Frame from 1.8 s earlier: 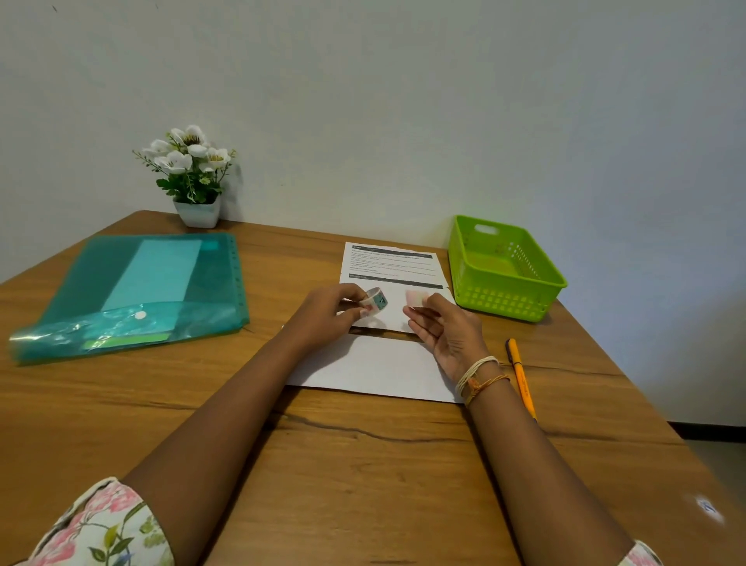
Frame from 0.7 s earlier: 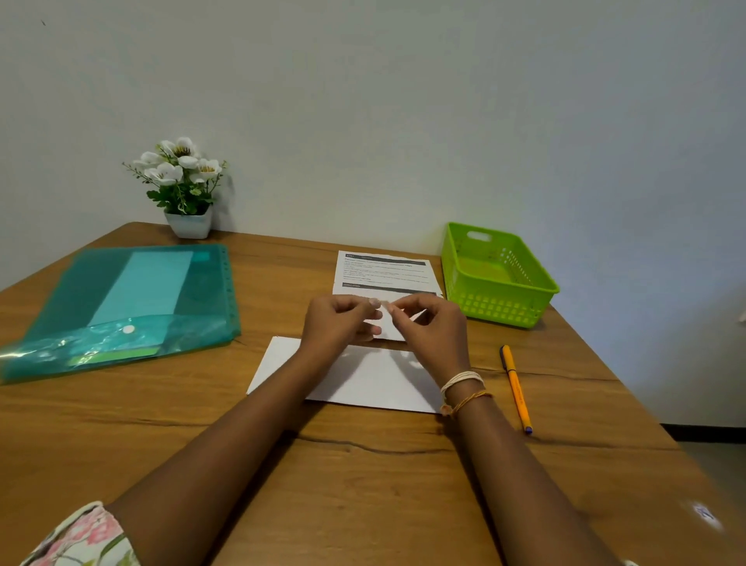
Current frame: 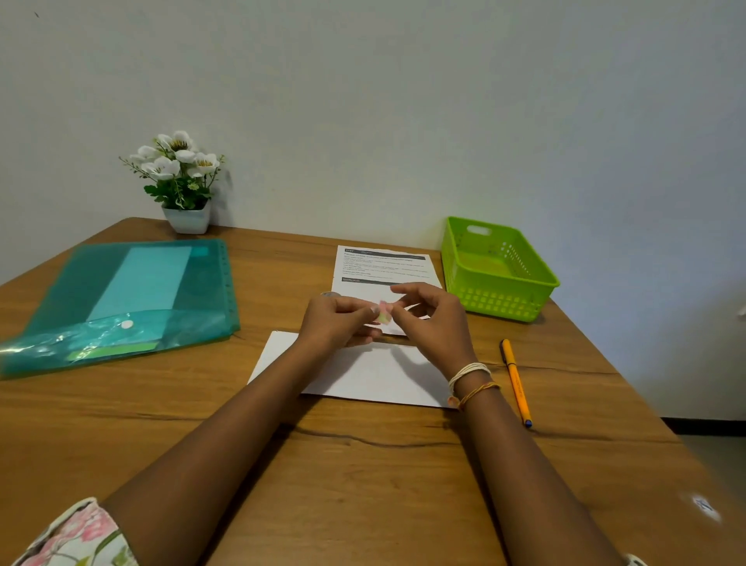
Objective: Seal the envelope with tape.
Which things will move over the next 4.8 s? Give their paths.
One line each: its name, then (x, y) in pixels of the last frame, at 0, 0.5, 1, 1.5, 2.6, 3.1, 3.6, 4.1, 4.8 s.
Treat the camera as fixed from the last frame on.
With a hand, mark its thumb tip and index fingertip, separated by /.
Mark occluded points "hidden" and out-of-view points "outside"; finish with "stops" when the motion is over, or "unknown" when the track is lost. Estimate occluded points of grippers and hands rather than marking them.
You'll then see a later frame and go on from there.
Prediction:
pink stamp-like piece of tape: (384, 313) (382, 324) (394, 317) (433, 336) (445, 357) stops
left hand: (377, 309)/(379, 308) (372, 310)/(377, 303) (381, 315)/(381, 311) (423, 327)/(423, 324) (438, 348)/(439, 339) (446, 355)/(441, 343) (444, 357)/(442, 340) (438, 362)/(442, 342) (435, 364)/(427, 341)
right hand: (390, 305)/(391, 290) (391, 320)/(391, 319) (411, 320)/(403, 319) (438, 328)/(441, 323) (451, 348)/(450, 352) (451, 350)/(447, 354) (448, 346)/(452, 349) (458, 366)/(451, 346) (449, 380)/(449, 359)

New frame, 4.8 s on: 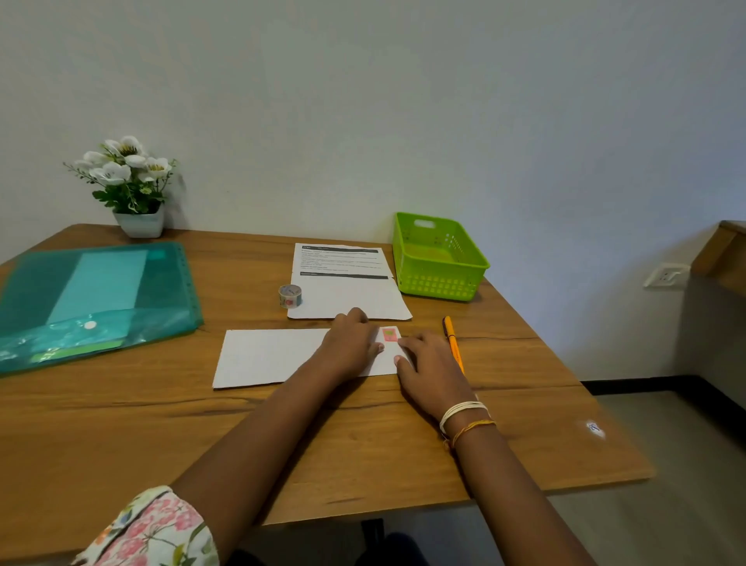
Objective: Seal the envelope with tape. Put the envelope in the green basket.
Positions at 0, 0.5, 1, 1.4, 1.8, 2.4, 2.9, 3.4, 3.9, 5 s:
small roll of patterned tape: (290, 295) (290, 295) (290, 295) (290, 295) (290, 295) (290, 295) (290, 295) (290, 295) (290, 295) (253, 294)
pink stamp-like piece of tape: (390, 334) (384, 328) (364, 274) (411, 240) (422, 197) (428, 205) hidden hidden hidden hidden
sealed white envelope: (308, 355) (320, 370) (356, 355) (405, 313) (425, 268) (446, 227) (436, 249) (440, 261) stops
left hand: (386, 340)/(379, 322) (371, 347)/(337, 335) (359, 297)/(332, 305) (382, 316)/(355, 339) (399, 326)/(395, 322) (432, 258)/(429, 255) (422, 257)/(420, 246) (395, 287)/(398, 273) (291, 323)/(302, 313) (252, 298)/(251, 283)
right hand: (398, 352)/(398, 335) (412, 345)/(399, 325) (386, 340)/(379, 336) (422, 312)/(416, 300) (428, 287)/(424, 283) (454, 257)/(454, 247) (446, 247)/(457, 253) (453, 266)/(455, 252) (343, 327)/(337, 313) (331, 317)/(332, 313)

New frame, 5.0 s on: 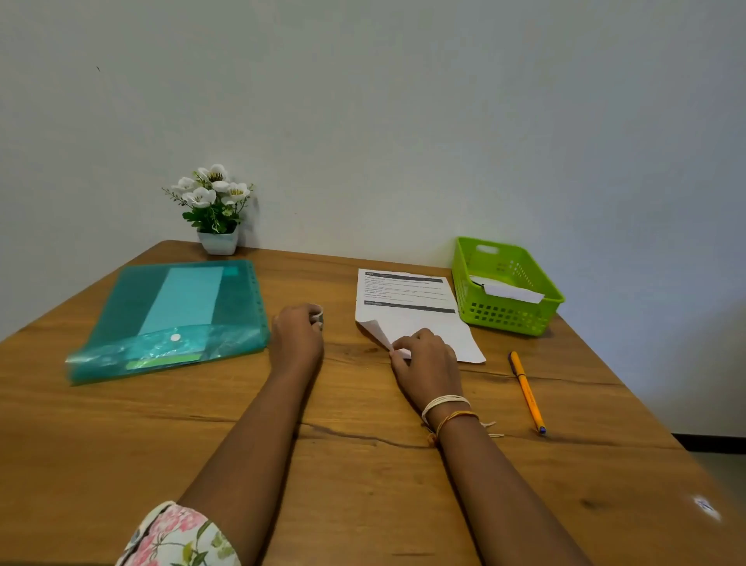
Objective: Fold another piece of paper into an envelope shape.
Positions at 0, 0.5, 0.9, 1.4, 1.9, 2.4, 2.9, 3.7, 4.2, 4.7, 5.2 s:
printed sheet of paper: (410, 313) (383, 321) (365, 359) (376, 371) (373, 368) (398, 368) (407, 366) (424, 367) (428, 367) (428, 362) (424, 356)
left hand: (316, 319)/(315, 304) (308, 316)/(313, 308) (232, 312)/(285, 319) (237, 308)/(288, 318) (255, 309)/(300, 319) (342, 349)/(345, 342) (346, 358)/(335, 341) (357, 337)/(362, 322) (397, 369)/(395, 343) (397, 376)/(395, 353) (381, 377)/(393, 361)
right hand: (393, 345)/(393, 341) (442, 373)/(438, 374) (465, 400)/(453, 404) (401, 381)/(417, 372) (396, 390)/(407, 364) (377, 396)/(383, 359) (376, 396)/(370, 377) (397, 370)/(387, 357) (434, 362)/(434, 339) (436, 372)/(435, 344) (399, 386)/(421, 364)

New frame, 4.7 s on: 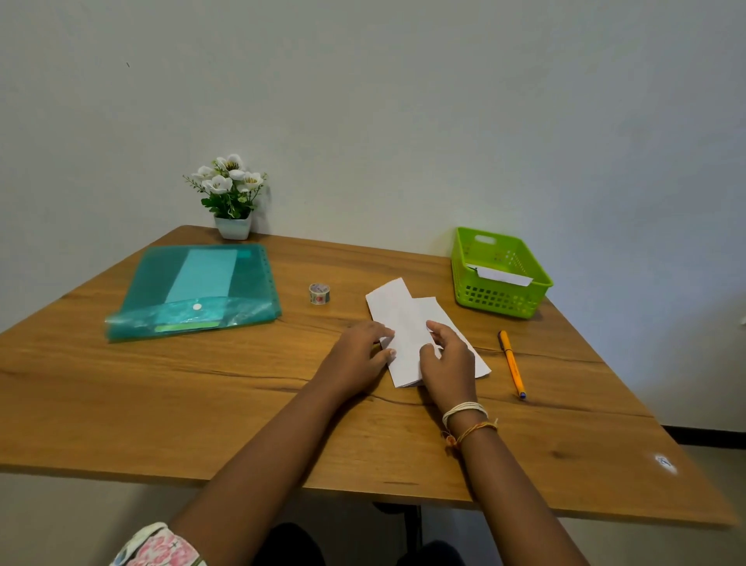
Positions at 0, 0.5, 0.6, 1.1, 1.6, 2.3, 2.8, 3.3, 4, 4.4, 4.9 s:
printed sheet of paper: (423, 336) (420, 332) (420, 332) (422, 329) (403, 329) (393, 344) (393, 346) (393, 345) (395, 347) (424, 335) (419, 338)
left hand: (394, 346)/(393, 327) (380, 348)/(391, 334) (377, 345)/(388, 333) (373, 338)/(374, 315) (377, 336)/(381, 313) (391, 348)/(393, 339) (393, 352)/(401, 345) (384, 350)/(392, 328) (371, 344)/(372, 320) (374, 346)/(374, 327) (299, 329)/(280, 314)
right hand: (429, 342)/(430, 319) (395, 354)/(417, 337) (383, 361)/(410, 340) (405, 345)/(404, 346) (435, 325)/(421, 342) (440, 347)/(432, 341) (422, 351)/(429, 336) (406, 354)/(407, 332) (400, 357)/(392, 335) (403, 347)/(417, 324) (365, 351)/(358, 339)

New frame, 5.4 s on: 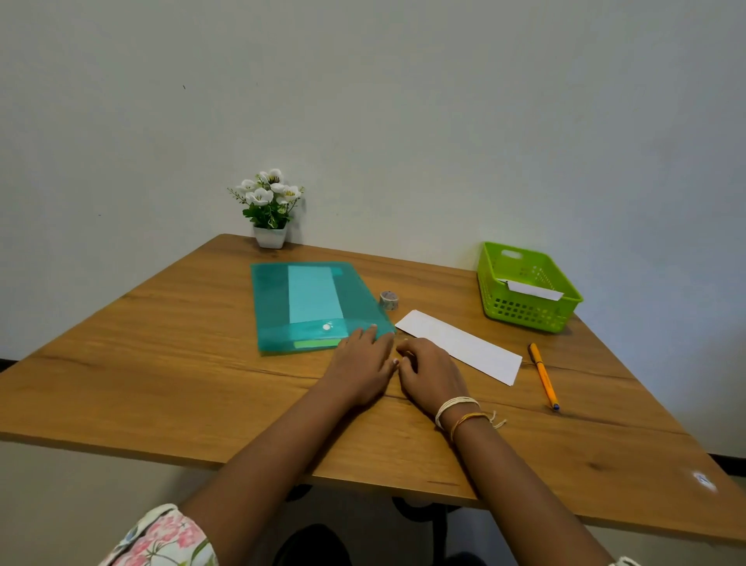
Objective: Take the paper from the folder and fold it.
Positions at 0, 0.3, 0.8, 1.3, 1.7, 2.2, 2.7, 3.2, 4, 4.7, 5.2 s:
teal plastic folder: (317, 305) (317, 302) (317, 302) (317, 303) (318, 304) (317, 303) (321, 303) (316, 303) (313, 297) (271, 291) (251, 289)
white envelope with yellow flap strip: (315, 302) (316, 296) (316, 301) (318, 301) (318, 299) (317, 299) (319, 298) (353, 304) (432, 274) (374, 320) (357, 319)
left hand: (395, 354)/(391, 330) (325, 314)/(331, 296) (290, 319)/(289, 327) (271, 292)/(297, 306) (306, 343)/(300, 317) (287, 318)/(291, 313) (287, 320)/(294, 314) (297, 329)/(301, 318) (279, 325)/(279, 299) (312, 329)/(297, 319) (333, 330)/(328, 308)
right hand: (402, 357)/(397, 345) (388, 328)/(382, 314) (333, 331)/(328, 319) (344, 337)/(337, 329) (356, 367)/(344, 353) (338, 338)/(339, 321) (336, 330)/(344, 334) (392, 297)/(393, 288) (463, 280)/(465, 272) (386, 350)/(381, 340) (391, 368)/(370, 364)

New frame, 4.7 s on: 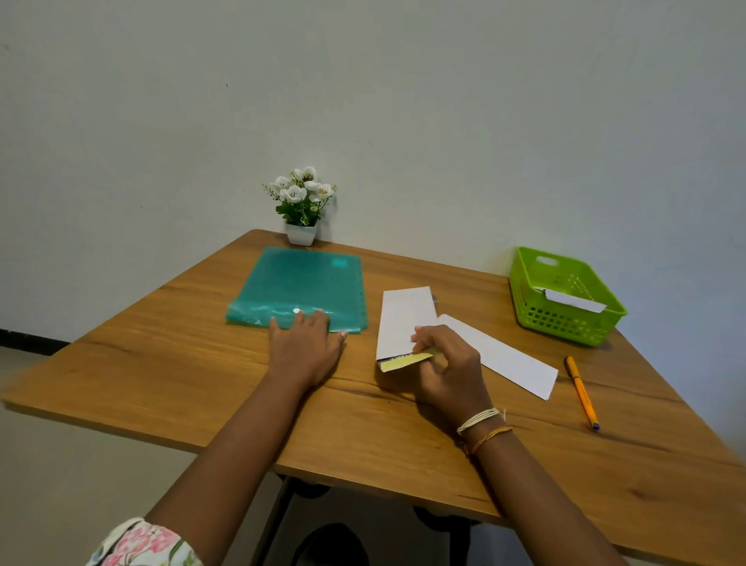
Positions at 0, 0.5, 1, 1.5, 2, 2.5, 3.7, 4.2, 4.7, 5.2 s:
printed sheet of paper: (495, 355) (495, 355) (490, 350) (484, 372) (494, 384) (472, 394) (450, 391) (444, 368) (422, 352) (417, 351)
teal plastic folder: (303, 288) (284, 286) stops
white envelope with yellow flap strip: (407, 323) (388, 322) (383, 316) (381, 313) (376, 309) (371, 309) (393, 313) stops
left hand: (343, 329)/(327, 318) (363, 331)/(359, 309) (407, 357)/(406, 339) (404, 350)/(402, 343) (398, 343)/(400, 333) (398, 343)/(396, 347) (398, 343)/(405, 333) (394, 333)/(399, 323) (396, 338)/(404, 329) (395, 338)/(403, 330)
right hand: (417, 355)/(413, 344) (421, 373)/(399, 368) (469, 343)/(480, 334) (457, 354)/(489, 349) (464, 355)/(471, 352) (438, 377)/(446, 369) (424, 354)/(436, 341) (427, 394)/(420, 383) (423, 349)/(425, 355) (422, 354)/(425, 353)

